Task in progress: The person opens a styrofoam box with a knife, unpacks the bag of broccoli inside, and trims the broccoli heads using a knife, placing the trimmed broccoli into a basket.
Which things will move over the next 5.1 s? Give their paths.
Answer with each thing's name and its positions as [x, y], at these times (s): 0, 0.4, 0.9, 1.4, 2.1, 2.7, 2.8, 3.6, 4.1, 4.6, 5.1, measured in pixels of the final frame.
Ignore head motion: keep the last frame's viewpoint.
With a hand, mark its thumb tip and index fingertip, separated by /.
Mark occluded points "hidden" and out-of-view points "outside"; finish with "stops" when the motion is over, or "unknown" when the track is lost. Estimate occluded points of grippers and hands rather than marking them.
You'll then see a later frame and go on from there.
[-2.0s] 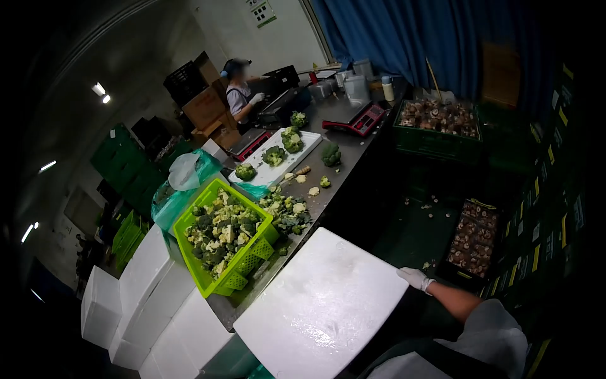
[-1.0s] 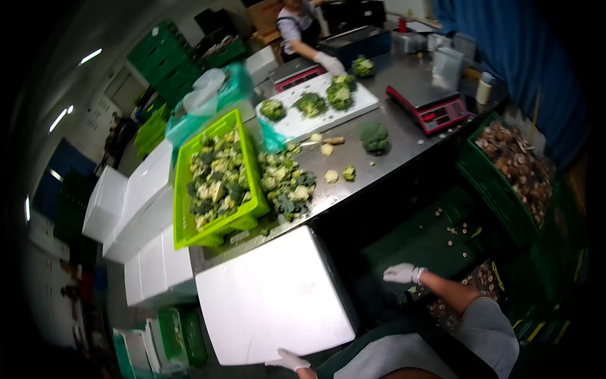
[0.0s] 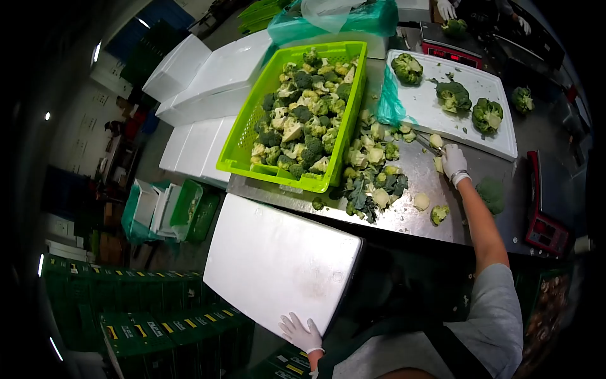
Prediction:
white styrofoam lid: [279, 265] [277, 275] [272, 277] [275, 277] [278, 278] [283, 273] [283, 278] [289, 277] stops
white styrofoam box: [286, 265] [290, 267] [281, 269] [283, 271] [285, 274] [293, 274] [293, 277] [300, 277] stops
curved knife with wooden handle: [434, 149] [373, 228] [286, 219] [310, 234] [378, 291] [370, 263] [369, 250] [404, 333] [297, 368] [254, 336] [253, 327]
left hand: [311, 321]/[290, 316] [293, 336]/[275, 329] [292, 335]/[274, 329] unknown
right hand: [444, 156]/[444, 151] [386, 232]/[383, 227] [288, 220]/[289, 225] [312, 235]/[316, 241] [381, 298]/[380, 301] [368, 268]/[368, 271] [368, 257]/[368, 260] [409, 340]/[409, 334] [306, 375]/[302, 367] [253, 341]/[258, 341] [253, 333]/[257, 332]

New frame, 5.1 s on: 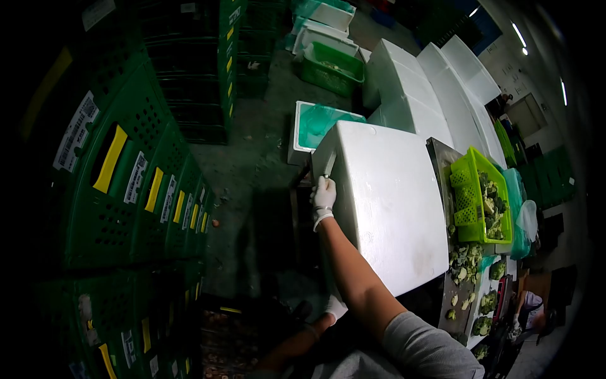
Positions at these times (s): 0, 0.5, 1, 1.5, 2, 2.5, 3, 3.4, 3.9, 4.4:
white styrofoam lid: [390, 204] [390, 204] [390, 204] [390, 204] [392, 216] [393, 212] [419, 216] [455, 97] [414, 52] [403, 55]
curved knife with wooden handle: [327, 174] [342, 233] [351, 306] [416, 329] [384, 315] [434, 308] [468, 271] [531, 181] [473, 158] [401, 139]
left hand: [350, 293]/[350, 284] [344, 298]/[345, 290] [344, 296]/[338, 286] [332, 284]/[326, 271] [378, 256]/[365, 252] [376, 246]/[371, 244] [401, 240]/[398, 236] [464, 137]/[441, 114] [400, 35]/[381, 32] [369, 69]/[360, 65]
right hand: [320, 176]/[319, 180] [336, 236]/[334, 238] [351, 315]/[346, 311] [412, 337]/[409, 336] [391, 320]/[390, 314] [428, 316]/[427, 315] [465, 274]/[461, 264] [531, 187]/[527, 177] [403, 251]/[401, 248] [409, 148]/[412, 147]

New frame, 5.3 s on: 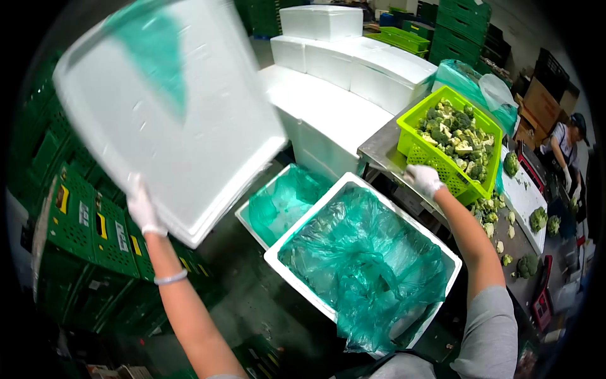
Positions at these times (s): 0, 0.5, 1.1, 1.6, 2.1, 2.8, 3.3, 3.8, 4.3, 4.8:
white styrofoam lid: [170, 118] [231, 258] [265, 90] [219, 151] stops
curved knife with wooden handle: [402, 174] [457, 234] [474, 309] [410, 311] [484, 354] [458, 318] [463, 295] [462, 352] [389, 375] hidden
green plastic liner bag: [365, 267] [365, 267] [365, 267] [368, 270] [356, 281] [370, 275] [365, 266] [364, 265] [360, 274] [366, 272]
left hand: [144, 177]/[150, 179] [203, 306]/[209, 297] [231, 101]/[226, 103] [345, 273]/[356, 255] [230, 276]/[224, 258] [330, 244]/[335, 222] [347, 165]/[345, 181] [284, 228]/[279, 220] [257, 271]/[259, 268] [271, 236]/[272, 231]
right hand: [406, 177]/[409, 176] [460, 243]/[457, 247] [472, 312]/[467, 313] [405, 315]/[408, 309] [474, 353]/[472, 355] [447, 327]/[459, 323] [452, 300]/[458, 297] [449, 348]/[451, 345] [380, 377]/[385, 376] [429, 362]/[432, 360]

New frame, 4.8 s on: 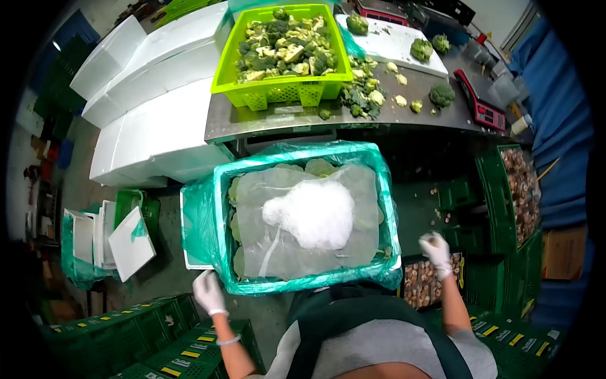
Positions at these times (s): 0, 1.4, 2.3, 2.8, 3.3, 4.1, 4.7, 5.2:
curved knife with wooden handle: hidden [361, 178] [180, 194] [293, 261] [424, 246] [447, 201] [436, 137] [391, 137]
translucent sheet with crushed ice: [311, 218] [324, 214] [168, 225] hidden hidden hidden hidden hidden
broccoli head: hidden [288, 179] [288, 179] [288, 179] [288, 179] [288, 179] [291, 175] [382, 178]
left hand: [214, 280]/[210, 275] [283, 217]/[279, 214] [133, 249]/[133, 244] [183, 252]/[176, 246] [322, 240]/[317, 228] [378, 218]/[348, 203] [302, 175]/[271, 181] [398, 196]/[381, 193]
right hand: [422, 245]/[424, 240] [364, 193]/[367, 184] [173, 218]/[177, 211] [291, 278]/[288, 266] [418, 259]/[418, 250] [445, 213]/[442, 205] [440, 146]/[436, 141] [402, 149]/[378, 152]

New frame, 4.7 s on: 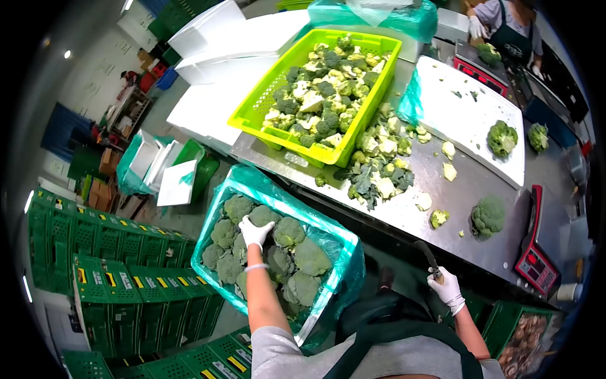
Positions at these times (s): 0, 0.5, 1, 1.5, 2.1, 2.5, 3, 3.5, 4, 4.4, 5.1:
curved knife with wooden handle: [435, 268] [317, 252] [305, 269] [294, 285] [302, 223] [294, 266] [470, 138] [404, 186] [281, 271] [263, 297] [292, 246]
broccoli head: [263, 219] [262, 281] [262, 287] [279, 284] [261, 318] [270, 294] [445, 129] [487, 104] stops
broccoli head: [289, 232] [289, 232] [289, 232] [289, 232] [289, 232] [289, 232] [269, 222] [273, 232] [269, 282] [262, 298] [279, 276]
left hand: [272, 224]/[246, 215] [277, 302]/[236, 289] [245, 307]/[264, 280] [271, 296]/[272, 283] [263, 329]/[254, 317] [273, 311]/[258, 292] [280, 232]/[254, 217] [275, 242]/[251, 238] [284, 294]/[247, 282] [249, 315]/[255, 295] [282, 308]/[232, 295]
right hand: [429, 281]/[431, 273] [309, 272]/[301, 255] [300, 302]/[281, 300] [306, 271]/[293, 264] [304, 234]/[303, 232] [294, 280]/[291, 278] [463, 139]/[452, 142] [401, 167]/[395, 170] [284, 278]/[268, 262] [278, 287]/[262, 280] [297, 259]/[291, 271]

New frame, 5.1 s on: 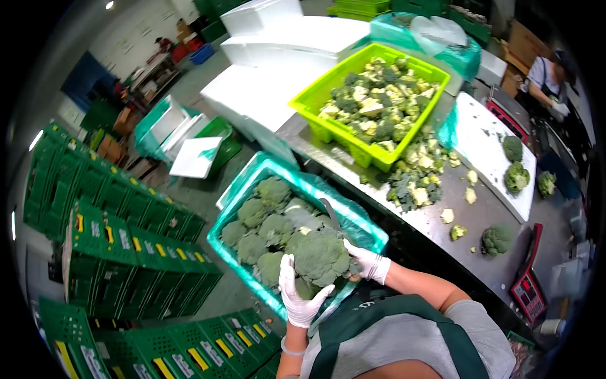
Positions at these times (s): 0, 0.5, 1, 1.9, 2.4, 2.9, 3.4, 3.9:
curved knife with wooden handle: [339, 230] [454, 218] [494, 169] [428, 233] [415, 231] [414, 236] [417, 243] [370, 224]
broccoli head: [320, 258] [450, 186] [514, 148] stops
broccoli head: [251, 248] [251, 248] [251, 248] [251, 248] [251, 248] [250, 242] [286, 241] [353, 236]
left hand: [331, 285]/[290, 264] [351, 251]/[343, 237] [325, 254]/[312, 243] [278, 249]/[271, 245] [286, 273]/[259, 264] [264, 246]/[238, 236] [291, 227]/[259, 209] [370, 248]/[342, 213]
right hand: [343, 242]/[331, 255] [468, 186]/[456, 184] [492, 163]/[485, 159] [421, 237]/[416, 235] [408, 238]/[403, 236] [406, 249]/[401, 247] [406, 253]/[403, 253] [375, 227]/[364, 247]

